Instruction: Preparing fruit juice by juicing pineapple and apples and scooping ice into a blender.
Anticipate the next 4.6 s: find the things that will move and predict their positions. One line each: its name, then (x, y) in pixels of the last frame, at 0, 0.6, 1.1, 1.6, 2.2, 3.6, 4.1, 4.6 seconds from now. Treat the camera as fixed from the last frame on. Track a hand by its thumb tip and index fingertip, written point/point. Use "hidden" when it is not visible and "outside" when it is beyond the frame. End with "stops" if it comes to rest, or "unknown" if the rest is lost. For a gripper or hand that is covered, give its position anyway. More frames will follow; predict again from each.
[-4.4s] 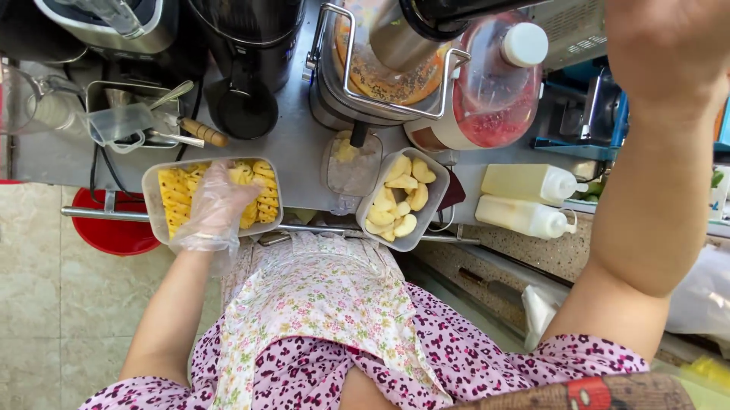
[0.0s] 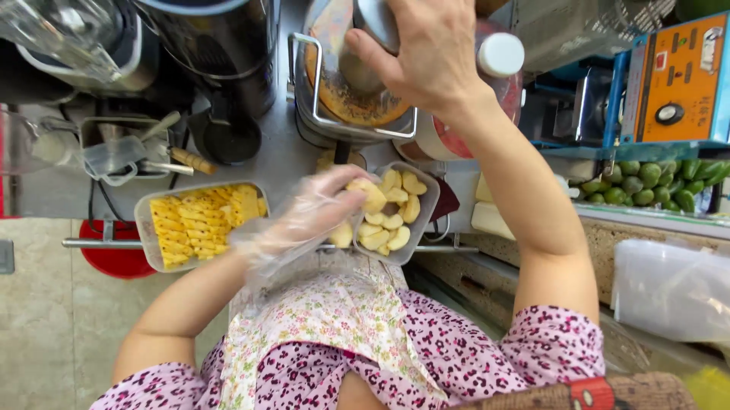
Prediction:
black juicer pusher with silver cap: (381, 23) outside outside outside outside hidden hidden hidden
handful of peeled apple pieces: (358, 207) (296, 120) (386, 34) (336, 115) (362, 113) hidden hidden hidden
left hand: (364, 198)/(372, 185) (283, 95)/(287, 65) outside (330, 44)/(358, 48) (347, 31)/(358, 17) (398, 189)/(405, 172) (417, 211)/(428, 193) (424, 220)/(426, 214)
right hand: (362, 42)/(383, 0) (363, 23)/outside outside outside (400, 22)/outside unknown

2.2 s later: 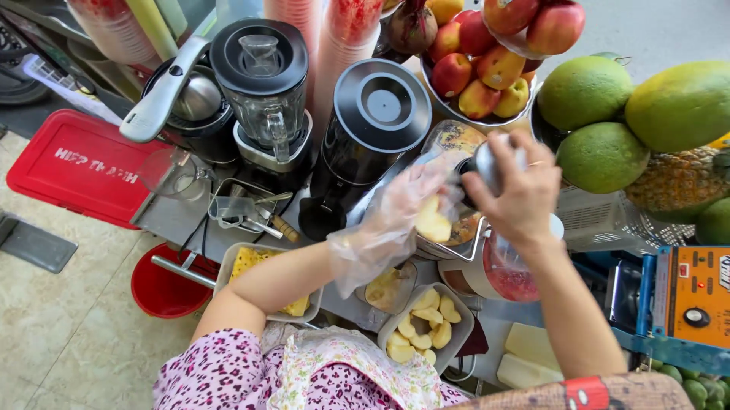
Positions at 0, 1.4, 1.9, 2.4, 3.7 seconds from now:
black juicer pusher with silver cap: (487, 169) hidden hidden hidden (549, 165)
left hand: (438, 174)/(445, 170) (433, 294)/(442, 281) (438, 331)/(452, 317) (444, 342)/(446, 337) (438, 216)/(443, 192)

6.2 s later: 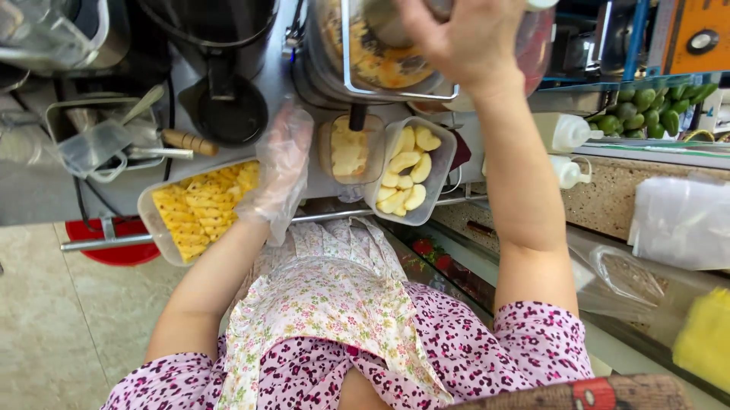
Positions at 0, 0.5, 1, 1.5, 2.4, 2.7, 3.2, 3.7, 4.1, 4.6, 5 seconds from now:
left hand: (307, 125)/(294, 103) (356, 145)/(351, 129) (408, 177)/(412, 161) (429, 189)/(436, 182) (381, 31)/outside (309, 98)/(297, 73) (277, 52)/(287, 54) (293, 66)/(304, 66) (288, 164)/(290, 141) (209, 232)/(247, 178) (161, 237)/(206, 195)

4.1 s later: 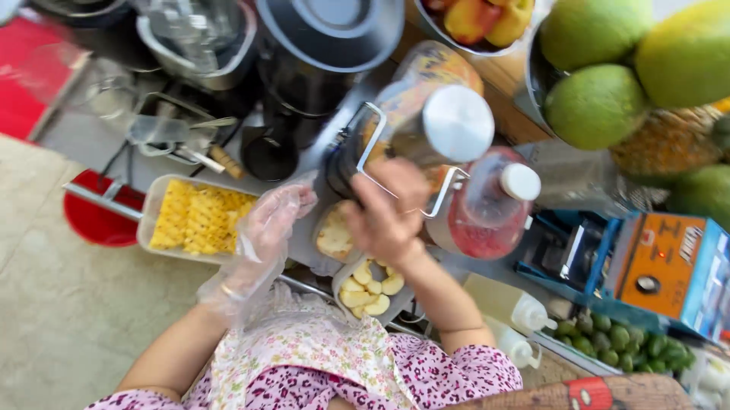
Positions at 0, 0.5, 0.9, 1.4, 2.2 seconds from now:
plastic tub of pineapple slices: (202, 220) (202, 220) (202, 220) (202, 220) (240, 219)
left hand: (291, 200)/(303, 187) (209, 208)/(257, 190) (173, 196)/(221, 188) (204, 173)/(196, 164) (179, 213)/(186, 197)
right hand: (351, 185)/(365, 158) (293, 178)/(293, 178) (253, 180)/(251, 174) (201, 169)/(204, 165) (227, 143)/(270, 120)

